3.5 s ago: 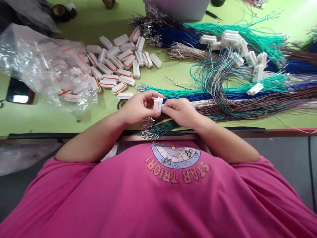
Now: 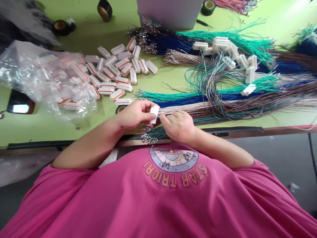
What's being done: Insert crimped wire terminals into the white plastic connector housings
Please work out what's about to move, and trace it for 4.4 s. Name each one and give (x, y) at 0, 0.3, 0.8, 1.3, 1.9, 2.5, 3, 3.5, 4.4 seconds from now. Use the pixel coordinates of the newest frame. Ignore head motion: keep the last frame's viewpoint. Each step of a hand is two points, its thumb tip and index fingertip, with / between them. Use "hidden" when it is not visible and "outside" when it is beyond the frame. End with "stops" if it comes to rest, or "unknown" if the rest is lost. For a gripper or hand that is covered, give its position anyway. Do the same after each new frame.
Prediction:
white plastic connector housing: (154, 114) (154, 114) (153, 117) (152, 117) (152, 108) (155, 109) (153, 117) (155, 117) (155, 108)
left hand: (160, 118)/(158, 110) (160, 119)/(158, 110) (158, 124)/(158, 115) (156, 121)/(157, 112) (157, 112)/(158, 100) (161, 114)/(160, 103) (158, 121)/(159, 111) (159, 123)/(159, 114) (160, 111)/(161, 100)
right hand: (163, 120)/(163, 121) (164, 118)/(163, 120) (168, 113)/(167, 116) (174, 109)/(172, 111) (165, 108)/(161, 110) (164, 112)/(163, 113) (172, 102)/(171, 105) (176, 102)/(171, 102) (168, 108)/(168, 112)

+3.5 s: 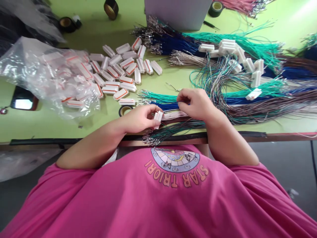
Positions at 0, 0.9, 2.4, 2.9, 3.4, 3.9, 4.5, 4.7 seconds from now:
white plastic connector housing: (158, 119) (158, 110) (158, 112) (158, 110) (158, 110) (157, 118) (156, 117) (158, 113)
left hand: (162, 125)/(162, 115) (164, 113)/(165, 101) (165, 116)/(164, 106) (163, 114)/(164, 103) (164, 114)/(163, 102) (165, 105)/(161, 112) (166, 108)/(162, 112) (166, 116)/(165, 104)
right hand: (180, 104)/(175, 104) (172, 110)/(171, 113) (170, 110)/(165, 111) (175, 108)/(170, 109) (173, 105)/(168, 107) (168, 108)/(165, 105) (167, 107)/(165, 112) (173, 107)/(169, 111)

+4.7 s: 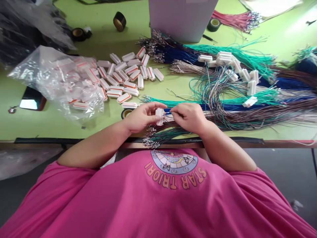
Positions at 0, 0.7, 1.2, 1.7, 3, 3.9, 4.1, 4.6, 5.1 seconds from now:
white plastic connector housing: (159, 116) (161, 115) (160, 115) (238, 43) (216, 63) stops
white plastic connector housing: (129, 105) (129, 105) (129, 105) (129, 105) (129, 105) (157, 110) (156, 111) (158, 112) (159, 117)
black tape roll: (128, 114) (128, 114) (128, 114) (124, 119) (83, 123) stops
white connector housing with orange stripe: (124, 98) (124, 98) (124, 98) (124, 98) (129, 115) hidden hidden hidden hidden
white connector housing with orange stripe: (131, 91) (131, 91) (131, 91) (131, 91) (135, 104) stops
left hand: (167, 119)/(166, 109) (166, 118)/(165, 108) (167, 118)/(164, 108) (122, 128)/(126, 127) (132, 116)/(132, 105) (161, 118)/(160, 101) (160, 119)/(162, 105) (161, 116)/(164, 101) (164, 126)/(164, 110)
right hand: (173, 111)/(170, 115) (167, 113)/(165, 116) (167, 112)/(166, 116) (198, 75)/(197, 85) (173, 133)/(174, 133) (166, 121)/(163, 124) (170, 116)/(165, 116) (170, 115)/(169, 120) (164, 120)/(163, 123)

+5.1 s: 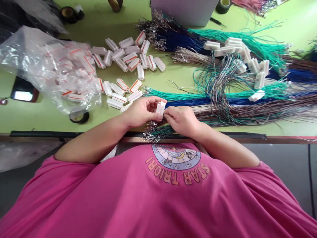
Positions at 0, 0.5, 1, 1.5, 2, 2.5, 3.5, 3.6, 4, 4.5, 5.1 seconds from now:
left hand: (166, 120)/(165, 104) (158, 121)/(162, 105) (160, 122)/(162, 106) (162, 115)/(164, 99) (164, 115)/(164, 101) (166, 121)/(164, 106) (161, 122)/(162, 108) (160, 122)/(162, 107) (163, 121)/(164, 106) (166, 119)/(164, 104) (168, 124)/(166, 109)
right hand: (165, 114)/(164, 117) (172, 120)/(172, 123) (191, 102)/(181, 99) (173, 111)/(167, 112) (172, 113)/(169, 117) (166, 114)/(164, 118) (183, 110)/(178, 112) (187, 111)/(182, 113) (171, 115)/(165, 117) (172, 113)/(171, 117) (166, 114)/(166, 118)

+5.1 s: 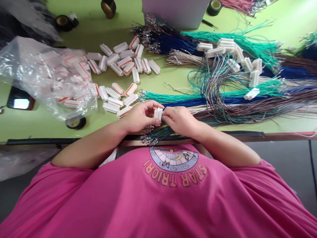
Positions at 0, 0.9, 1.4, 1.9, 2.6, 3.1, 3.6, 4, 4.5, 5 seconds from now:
white plastic connector housing: (158, 116) (155, 117) (156, 110) (157, 112) (157, 113) (155, 114) (156, 115) (155, 115) (155, 110) (155, 109)
left hand: (164, 126)/(162, 111) (161, 124)/(159, 111) (161, 113)/(160, 102) (162, 114)/(161, 105) (163, 116)/(161, 107) (159, 117)/(159, 107) (160, 119)/(161, 109) (160, 119)/(161, 108) (160, 113)/(161, 102) (160, 112)/(159, 102)
right hand: (162, 116)/(163, 120) (175, 104)/(168, 102) (171, 106)/(165, 109) (165, 113)/(166, 116) (161, 114)/(163, 116) (190, 92)/(186, 96) (188, 86)/(182, 89) (185, 87)/(181, 90) (169, 107)/(166, 112) (169, 109)/(171, 113)

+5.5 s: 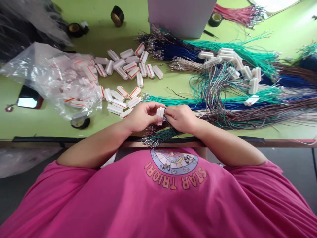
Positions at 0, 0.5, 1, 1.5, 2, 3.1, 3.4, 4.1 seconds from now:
white plastic connector housing: (160, 116) (158, 114) (156, 112) (157, 112) (157, 113) (159, 114) (159, 114) (259, 31)
left hand: (165, 119)/(164, 109) (164, 118)/(162, 108) (160, 114)/(160, 106) (163, 116)/(161, 105) (164, 118)/(160, 107) (167, 118)/(163, 108) (166, 118)/(163, 107) (165, 126)/(168, 113)
right hand: (166, 114)/(166, 118) (168, 113)/(168, 119) (169, 112)/(170, 116) (171, 111)/(171, 118) (167, 111)/(167, 116) (165, 111)/(164, 115) (165, 111)/(164, 116) (241, 52)/(234, 59)

